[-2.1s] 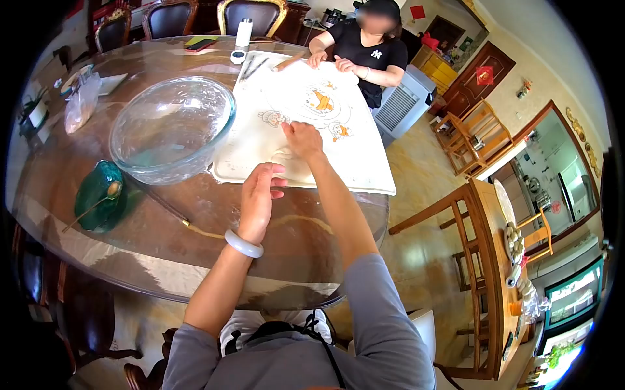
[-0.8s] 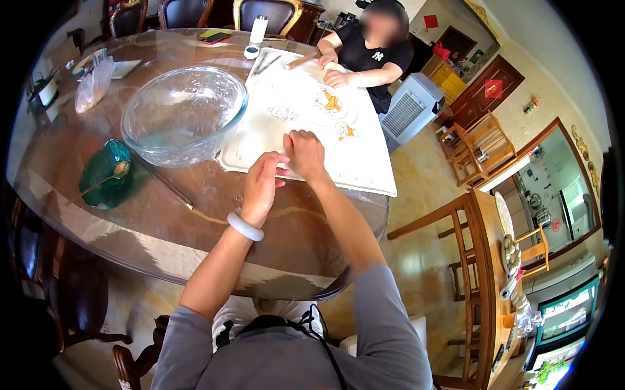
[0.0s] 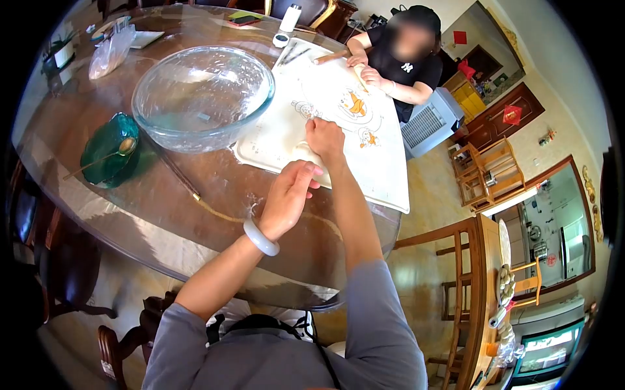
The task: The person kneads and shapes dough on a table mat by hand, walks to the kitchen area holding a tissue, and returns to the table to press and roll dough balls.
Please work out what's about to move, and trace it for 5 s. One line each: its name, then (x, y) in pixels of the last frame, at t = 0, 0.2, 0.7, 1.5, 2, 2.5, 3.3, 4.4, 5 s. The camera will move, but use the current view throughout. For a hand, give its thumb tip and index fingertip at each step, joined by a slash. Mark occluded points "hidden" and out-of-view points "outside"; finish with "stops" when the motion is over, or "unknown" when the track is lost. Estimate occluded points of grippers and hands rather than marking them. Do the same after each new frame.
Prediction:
white dough lump: (307, 153) (304, 155) (290, 160) (284, 170) (300, 156) (284, 161) (285, 162) (302, 159) (286, 151)
left hand: (309, 165)/(319, 172) (313, 169)/(323, 178) (323, 182)/(328, 188) (344, 215)/(339, 217) (340, 210)/(337, 212) (344, 218)/(340, 218) (342, 213)/(340, 213) (340, 210)/(339, 212) (332, 203)/(326, 202)
right hand: (310, 123)/(315, 130) (308, 130)/(312, 140) (307, 134)/(312, 144) (310, 137)/(316, 147) (314, 119)/(311, 136) (305, 128)/(311, 138) (305, 131)/(310, 140) (506, 356)/(509, 353) (291, 139)/(300, 125)

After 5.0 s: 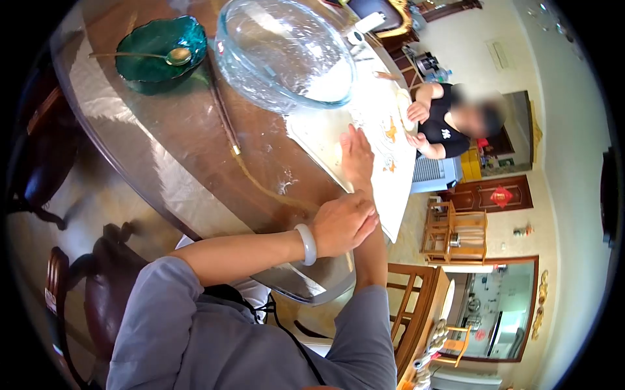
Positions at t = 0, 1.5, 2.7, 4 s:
white dough lump: (339, 148) (345, 159) (340, 164) (354, 138)
left hand: (374, 218)/(367, 214) (375, 231)/(368, 224) (373, 250)/(371, 238) (372, 248)/(372, 233)
right hand: (340, 137)/(350, 127) (355, 152)/(356, 140) (350, 166)/(357, 149) (359, 112)/(366, 111)

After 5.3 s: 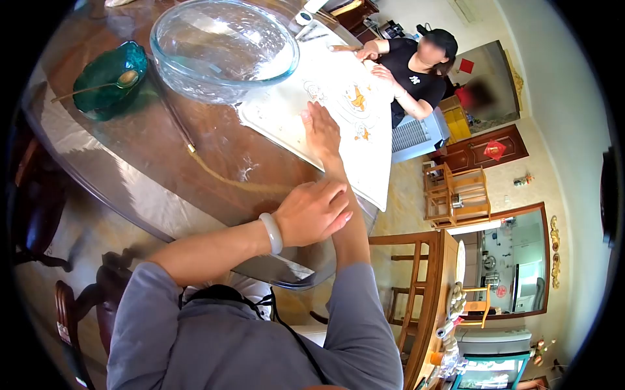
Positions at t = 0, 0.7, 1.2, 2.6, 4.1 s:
right hand: (303, 114)/(311, 104) (307, 101)/(311, 100) (319, 136)/(325, 123) (313, 117)/(310, 110) (304, 104)/(313, 97)

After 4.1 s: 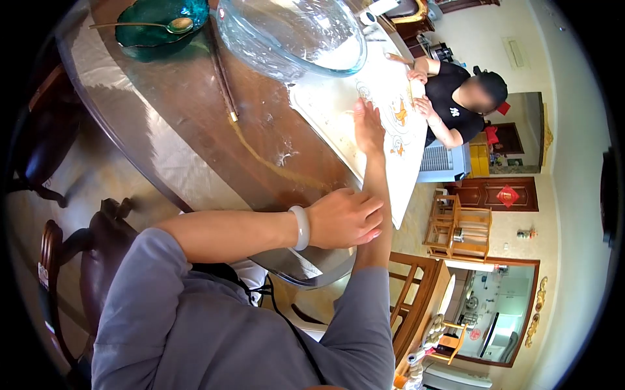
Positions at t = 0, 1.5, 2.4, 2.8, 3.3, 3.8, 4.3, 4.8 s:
white dough lump: (353, 125) (338, 137) (347, 131) (398, 143) (366, 156) (368, 153) (364, 158) (367, 145)
left hand: (374, 234)/(369, 219) (371, 241)/(370, 227) (373, 234)/(373, 222) (373, 230)/(373, 218) (373, 232)/(374, 220) (370, 244)/(372, 229) (369, 245)/(371, 230) (368, 247)/(369, 234)
right hand: (356, 104)/(365, 99) (332, 161)/(354, 133) (339, 143)/(365, 121) (398, 135)/(413, 133) (391, 133)/(384, 141) (386, 121)/(385, 136) (380, 135)/(379, 151) (383, 112)/(382, 122)

